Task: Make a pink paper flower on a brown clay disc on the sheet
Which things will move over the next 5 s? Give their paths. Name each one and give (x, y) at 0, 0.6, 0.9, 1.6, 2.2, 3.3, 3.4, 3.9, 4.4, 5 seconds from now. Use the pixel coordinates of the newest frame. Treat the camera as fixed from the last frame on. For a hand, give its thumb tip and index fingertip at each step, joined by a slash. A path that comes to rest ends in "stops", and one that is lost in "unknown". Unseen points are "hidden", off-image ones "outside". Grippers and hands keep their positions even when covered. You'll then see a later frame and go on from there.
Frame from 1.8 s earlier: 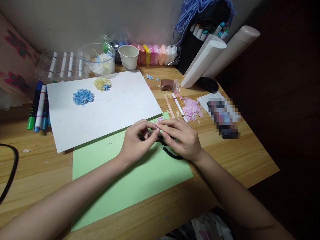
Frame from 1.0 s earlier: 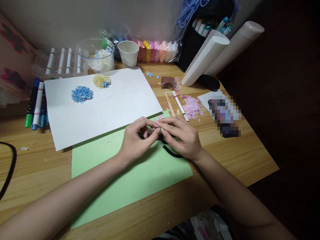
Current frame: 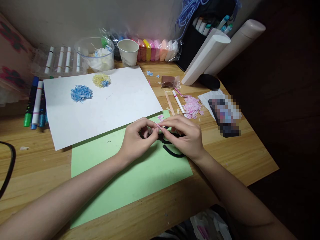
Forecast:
right hand: (163, 129)/(159, 127) (164, 128)/(163, 130) (165, 128)/(163, 129) (163, 129)/(161, 130) (164, 130)/(163, 132) (165, 130)/(161, 131) stops

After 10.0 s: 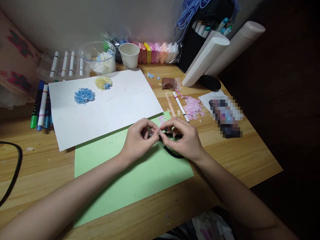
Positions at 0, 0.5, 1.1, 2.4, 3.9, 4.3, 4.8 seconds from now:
small pink paper piece: (159, 130) (183, 109) hidden hidden hidden hidden hidden
left hand: (159, 131)/(158, 132) (151, 122)/(155, 128) (150, 125)/(154, 128) (160, 129)/(161, 130) (162, 128)/(160, 130) (162, 131)/(164, 133) (161, 129)/(162, 130)
right hand: (163, 133)/(162, 131) (183, 110)/(183, 111) (163, 126)/(163, 126) (162, 125)/(163, 126) (166, 127)/(166, 127) (167, 130)/(163, 130) (167, 128)/(161, 129)

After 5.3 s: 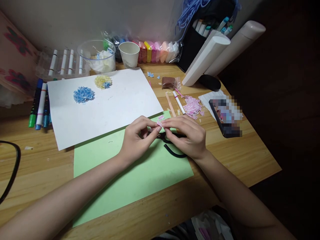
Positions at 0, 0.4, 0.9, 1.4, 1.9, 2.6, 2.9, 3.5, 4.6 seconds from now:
small pink paper strip: (159, 123) (160, 123) (159, 124) (159, 124) (158, 125) (161, 128) (159, 128) (159, 127) (162, 130)
left hand: (161, 128)/(161, 129) (161, 129)/(162, 129) (161, 128)/(161, 130) (161, 128)/(161, 129) (159, 129)/(158, 131) (159, 132)/(158, 136) (159, 132)/(157, 135) (158, 130)/(158, 133) (161, 130)/(161, 134)
right hand: (166, 128)/(162, 128) (166, 128)/(161, 127) (166, 128)/(160, 127) (166, 129)/(160, 127) (164, 132)/(159, 129) (164, 127)/(164, 129) (167, 124)/(167, 126) (191, 107)/(187, 105) (161, 128)/(164, 124)

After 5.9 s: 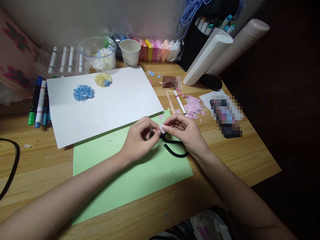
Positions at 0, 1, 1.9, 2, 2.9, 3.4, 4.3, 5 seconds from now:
right hand: (161, 128)/(165, 125) (161, 129)/(165, 125) (162, 129)/(161, 130) (163, 128)/(162, 130) (162, 129)/(162, 131) (164, 128)/(164, 131) (165, 127)/(165, 130) (189, 108)/(183, 106)

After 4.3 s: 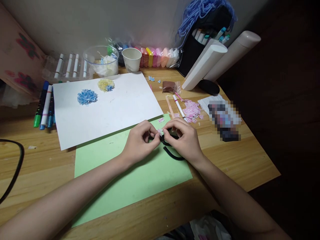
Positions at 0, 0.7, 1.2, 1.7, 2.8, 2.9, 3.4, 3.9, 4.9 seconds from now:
small pink paper scrap: (161, 120) (161, 120) (161, 120) (161, 121) (161, 131) stops
left hand: (159, 135)/(156, 139) (157, 134)/(157, 139) (157, 132)/(159, 133) (144, 125)/(150, 125) (158, 132)/(159, 134) (159, 132)/(160, 134) (157, 132)/(158, 135) (158, 133)/(156, 139) (159, 133)/(160, 135)
right hand: (165, 130)/(164, 133) (188, 112)/(182, 110) (166, 126)/(165, 123) (164, 123)/(160, 121) (161, 130)/(163, 132) (161, 130)/(162, 132) (162, 133)/(162, 134) stops

